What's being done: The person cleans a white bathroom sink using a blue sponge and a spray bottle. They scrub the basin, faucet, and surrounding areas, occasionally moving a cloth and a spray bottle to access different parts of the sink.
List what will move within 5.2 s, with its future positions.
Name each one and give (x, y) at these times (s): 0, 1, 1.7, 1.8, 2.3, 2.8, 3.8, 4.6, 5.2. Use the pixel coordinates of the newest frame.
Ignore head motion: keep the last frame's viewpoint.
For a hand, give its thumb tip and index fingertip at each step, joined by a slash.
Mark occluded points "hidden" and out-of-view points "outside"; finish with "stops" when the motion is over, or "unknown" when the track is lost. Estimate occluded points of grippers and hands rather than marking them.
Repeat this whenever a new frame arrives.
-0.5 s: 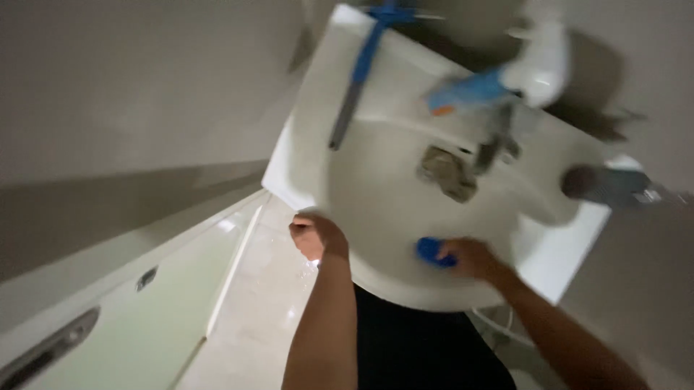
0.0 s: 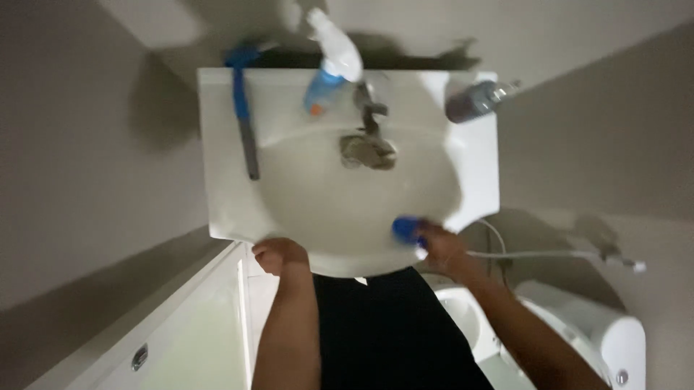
blue scrub brush: (409, 230) (488, 163) (402, 114) (399, 107) (405, 153) (330, 161) (349, 173) (410, 222) (407, 220)
left hand: (251, 254)/(267, 247) (359, 266)/(354, 268) (360, 264)/(357, 279) (360, 263)/(357, 278) (358, 264)/(354, 284) (359, 264)/(354, 281) (359, 263)/(356, 283) (360, 261)/(361, 274) (360, 261)/(358, 276)
right hand: (423, 251)/(415, 233) (487, 180)/(484, 171) (411, 134)/(407, 123) (408, 130)/(403, 119) (418, 165)/(414, 161) (341, 180)/(338, 178) (361, 188)/(353, 180) (427, 222)/(418, 217) (418, 220)/(414, 216)

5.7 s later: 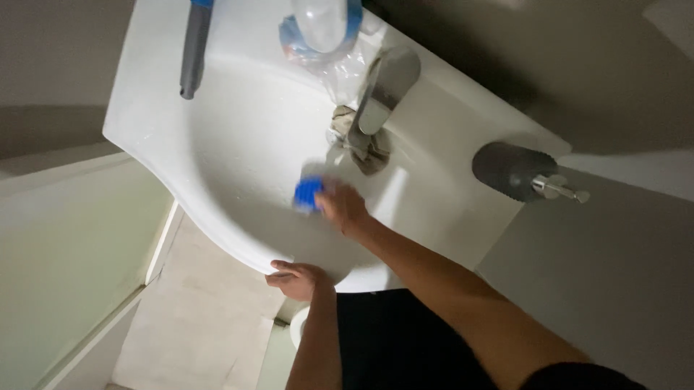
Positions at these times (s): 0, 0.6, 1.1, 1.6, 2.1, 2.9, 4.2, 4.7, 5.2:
blue scrub brush: (311, 194) (290, 151) (293, 197) (298, 144) (258, 224) (291, 133) (253, 162) (319, 214) (346, 219)
right hand: (324, 208)/(325, 200) (294, 178)/(298, 174) (305, 211)/(308, 204) (292, 164)/(295, 155) (264, 239)/(263, 227) (298, 158)/(299, 152) (256, 182)/(262, 174) (333, 226)/(330, 219) (353, 236)/(355, 225)

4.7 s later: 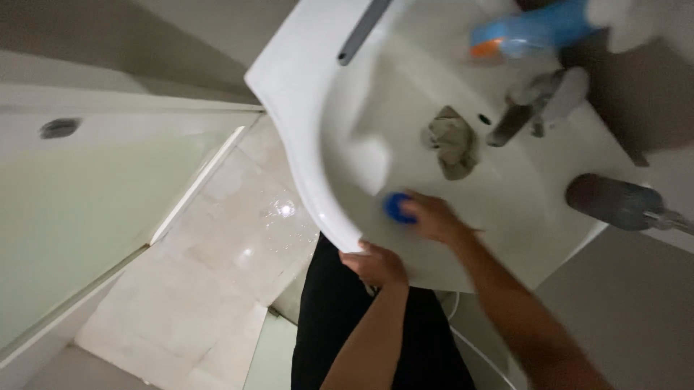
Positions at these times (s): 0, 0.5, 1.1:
blue scrub brush: (401, 208) (432, 218) (571, 155)
right hand: (413, 223)/(412, 215) (435, 236)/(440, 225) (542, 172)/(560, 159)

